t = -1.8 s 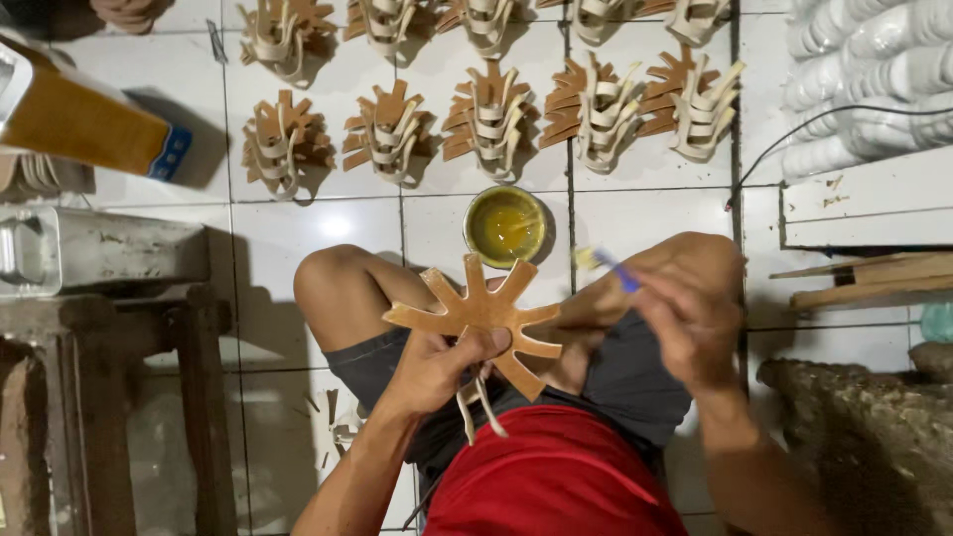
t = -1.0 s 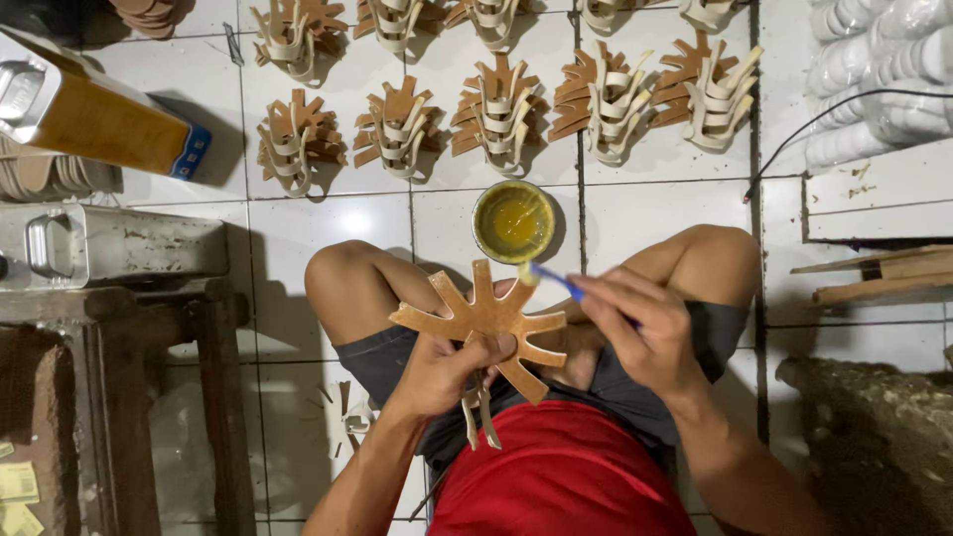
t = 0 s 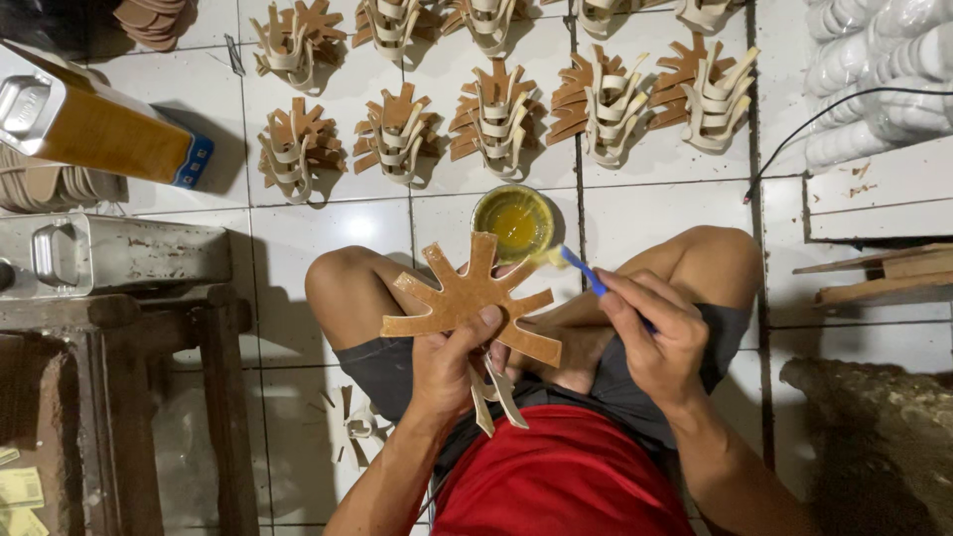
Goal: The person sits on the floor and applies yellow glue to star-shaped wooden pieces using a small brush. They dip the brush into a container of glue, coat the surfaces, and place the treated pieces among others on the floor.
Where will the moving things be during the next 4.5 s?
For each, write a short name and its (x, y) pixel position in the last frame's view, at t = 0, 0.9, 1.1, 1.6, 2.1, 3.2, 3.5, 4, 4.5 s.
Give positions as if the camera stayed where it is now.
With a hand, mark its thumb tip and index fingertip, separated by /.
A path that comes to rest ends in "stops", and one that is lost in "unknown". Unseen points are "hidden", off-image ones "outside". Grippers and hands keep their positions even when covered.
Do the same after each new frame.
blue glue toothbrush: (593, 278) (584, 298) (602, 301) (613, 292) (612, 288) (559, 293) (568, 310) (575, 305) (460, 175)
tan star-shaped piece with cream straps: (472, 310) (472, 306) (471, 305) (463, 288) (462, 286) (430, 294) (431, 291) (462, 267) (489, 149)
left hand: (492, 311)/(503, 310) (477, 304)/(486, 265) (480, 302)/(491, 262) (476, 280)/(505, 297) (471, 279)/(499, 292) (491, 308)/(477, 296) (486, 305)/(475, 288) (450, 265)/(462, 254) (391, 232)/(377, 190)
right hand: (604, 297)/(598, 273) (602, 302)/(596, 279) (615, 307)/(610, 285) (635, 306)/(624, 288) (618, 302)/(612, 281) (577, 306)/(571, 282) (586, 313)/(577, 297) (550, 304)/(547, 295) (434, 179)/(440, 183)

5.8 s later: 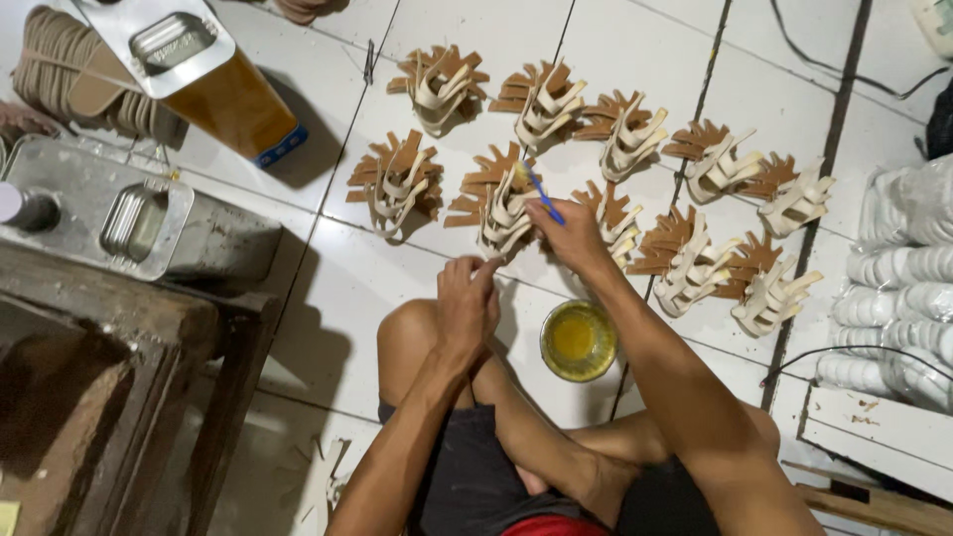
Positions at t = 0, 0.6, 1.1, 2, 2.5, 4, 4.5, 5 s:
blue glue toothbrush: (546, 201) (652, 418) outside outside outside (698, 425) outside outside
tan star-shaped piece with cream straps: (499, 186) (513, 200) stops
tan star-shaped piece with cream straps: (331, 479) (331, 479) (426, 417) (555, 438) (562, 446) (456, 442) (552, 482) (548, 485)
left hand: (494, 287)/(501, 256) outside/(392, 512) outside/(461, 522) outside outside (562, 506)/(558, 465) outside outside
right hand: (525, 206)/(524, 219) (631, 421)/(619, 424) outside/(638, 509) outside outside (716, 446)/(709, 431) outside outside

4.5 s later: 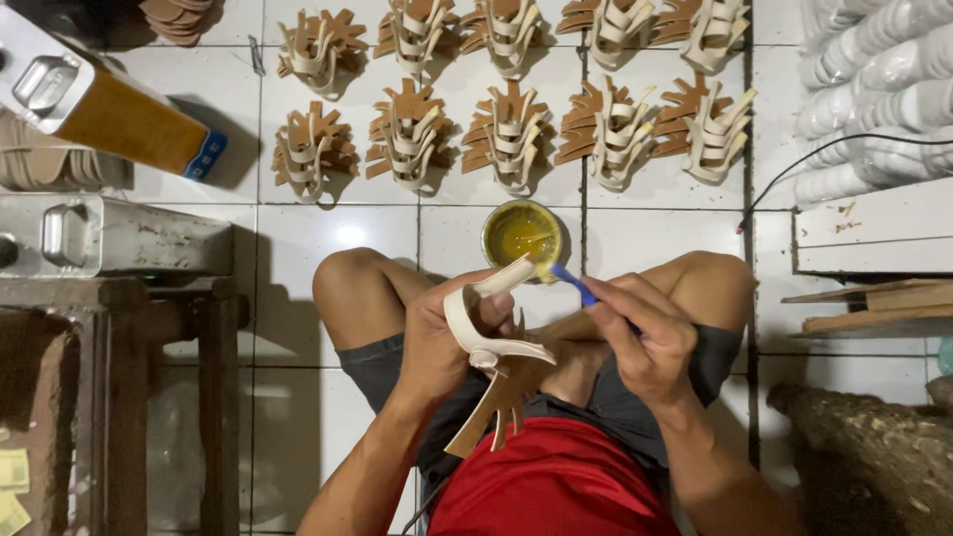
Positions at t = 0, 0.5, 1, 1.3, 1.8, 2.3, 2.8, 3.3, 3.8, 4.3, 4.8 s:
blue glue toothbrush: (582, 289) (592, 300) (628, 266) (610, 297) (597, 317) (656, 261) (618, 303) (647, 291) (595, 282) (611, 322) (603, 322)
tan star-shaped piece with cream straps: (494, 348) (493, 353) (534, 348) (542, 350) (528, 365) (509, 361) (521, 366) (506, 357) (505, 362) (500, 353) (505, 367)
left hand: (503, 299)/(516, 281) (511, 302)/(521, 280) (526, 362)/(524, 336) (538, 360)/(555, 330) (524, 357)/(545, 326) (517, 364)/(535, 330) (519, 362)/(537, 336) (503, 353)/(522, 332) (506, 362)/(518, 333) (494, 336)/(522, 325) (496, 348)/(525, 338)
right hand: (599, 299)/(592, 274) (604, 302)/(593, 282) (637, 288)/(615, 273) (599, 317)/(591, 300) (619, 321)/(606, 300) (664, 279)/(660, 259) (626, 320)/(614, 298) (663, 304)/(649, 285) (619, 294)/(604, 282) (630, 334)/(619, 319) (627, 327)/(614, 312)

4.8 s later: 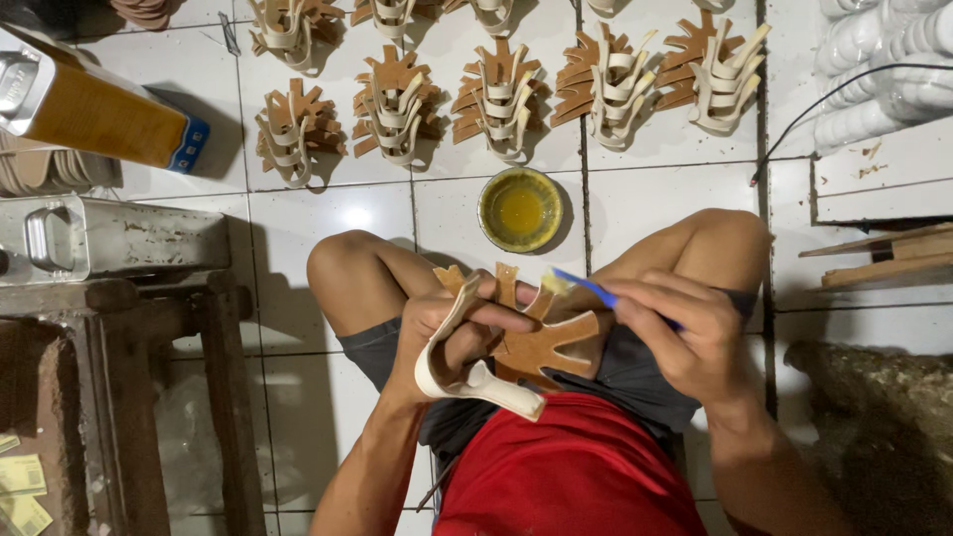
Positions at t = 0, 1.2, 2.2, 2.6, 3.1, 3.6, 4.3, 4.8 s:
blue glue toothbrush: (602, 293) (528, 226) (608, 204) (594, 262) (616, 270) (530, 214) (610, 245) (604, 212)
tan star-shaped piece with cream straps: (499, 347) (438, 312) (485, 314) (487, 301) (491, 310) (462, 303) (492, 266) (481, 282)
left hand: (487, 328)/(516, 317) (444, 323)/(448, 302) (494, 325)/(499, 286) (506, 310)/(518, 264) (503, 316)/(518, 269) (468, 305)/(475, 274) (498, 258)/(496, 215) (483, 275)/(501, 238)
right hand: (627, 297)/(612, 282) (537, 233)/(529, 223) (626, 222)/(615, 202) (619, 276)/(604, 255) (628, 271)/(608, 256) (539, 220)/(532, 209) (629, 259)/(621, 240) (628, 236)/(619, 215)

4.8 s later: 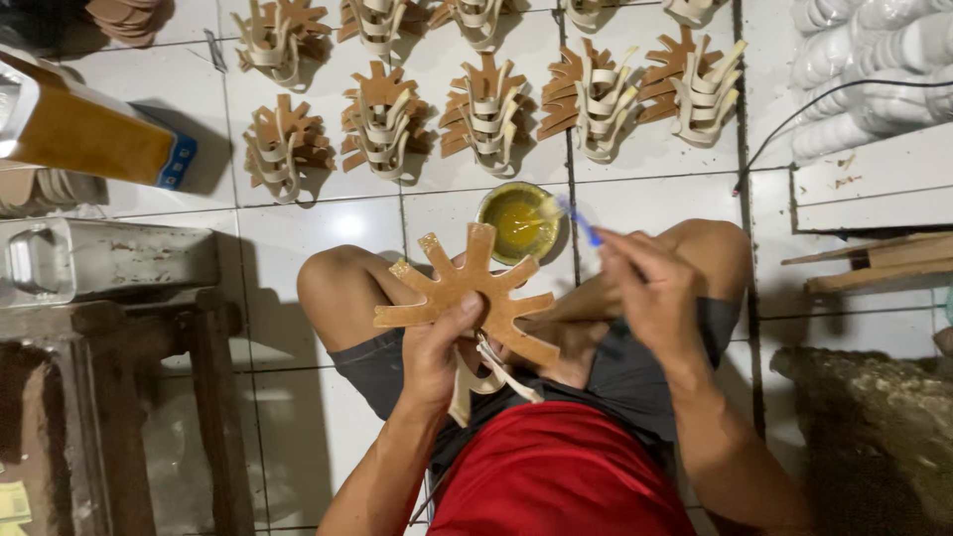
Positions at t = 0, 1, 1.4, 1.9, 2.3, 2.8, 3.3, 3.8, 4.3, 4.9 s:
blue glue toothbrush: (588, 232) (679, 244) (587, 268) (584, 278) (578, 276) (558, 241) (639, 220) (572, 271) (588, 269) (626, 252)
tan star-shaped piece with cream straps: (468, 305) (455, 288) (456, 282) (458, 281) (446, 278) (424, 293) (352, 283) (431, 262) (442, 266) (428, 253)
left hand: (469, 299)/(487, 260) (467, 289)/(489, 285) (461, 277)/(497, 296) (464, 276)/(501, 290) (452, 275)/(491, 287) (439, 303)/(461, 279) (408, 284)/(401, 275) (504, 275)/(487, 263) (510, 291)/(499, 281) (434, 258)/(465, 251)
right hand: (612, 256)/(603, 235) (683, 260)/(673, 238) (608, 288)/(602, 267) (606, 290)/(598, 272) (602, 294)/(593, 272) (562, 245)/(557, 234) (650, 228)/(648, 219) (592, 284)/(586, 266) (608, 280)/(601, 263) (635, 257)/(611, 250)

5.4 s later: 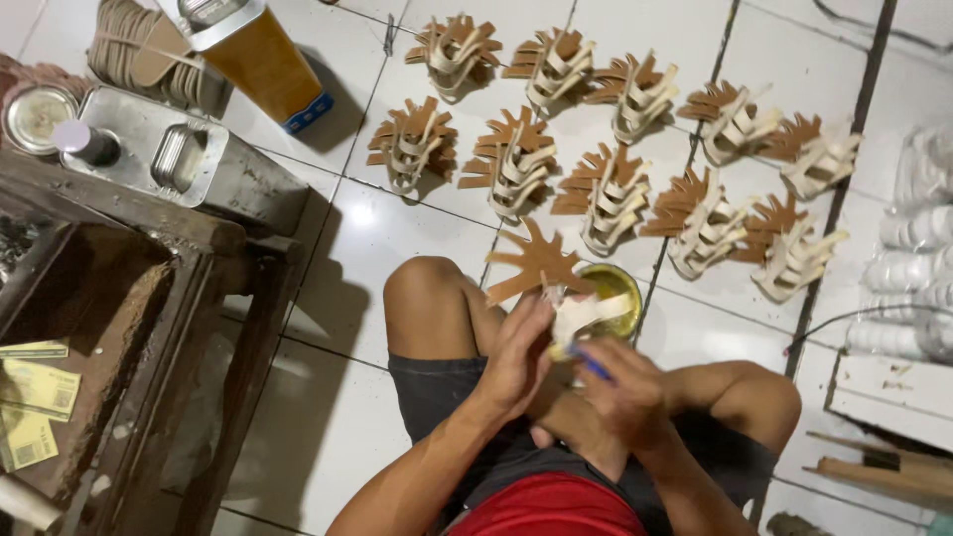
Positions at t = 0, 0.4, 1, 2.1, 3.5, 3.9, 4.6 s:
blue glue toothbrush: (591, 363) (692, 239) (795, 249) (464, 35) (630, 313) (679, 338) (614, 386)
tan star-shaped piece with cream straps: (558, 286) (655, 225) (733, 249) (478, 90) (420, 129) stops
tan star-shaped piece with cream straps: (453, 48) (453, 48) (452, 41) (411, 124) (420, 143) stops
left hand: (547, 302)/(575, 293) (409, 141)/(415, 127) (446, 23)/(416, 32) (425, 126)/(400, 95) (459, 243)/(452, 225) (487, 387)/(471, 346) outside
right hand: (581, 366)/(584, 351) (654, 247)/(644, 266) (761, 240)/(772, 234) (454, 52)/(457, 61) (614, 306)/(617, 297) (661, 314)/(657, 324) (590, 391)/(578, 384)

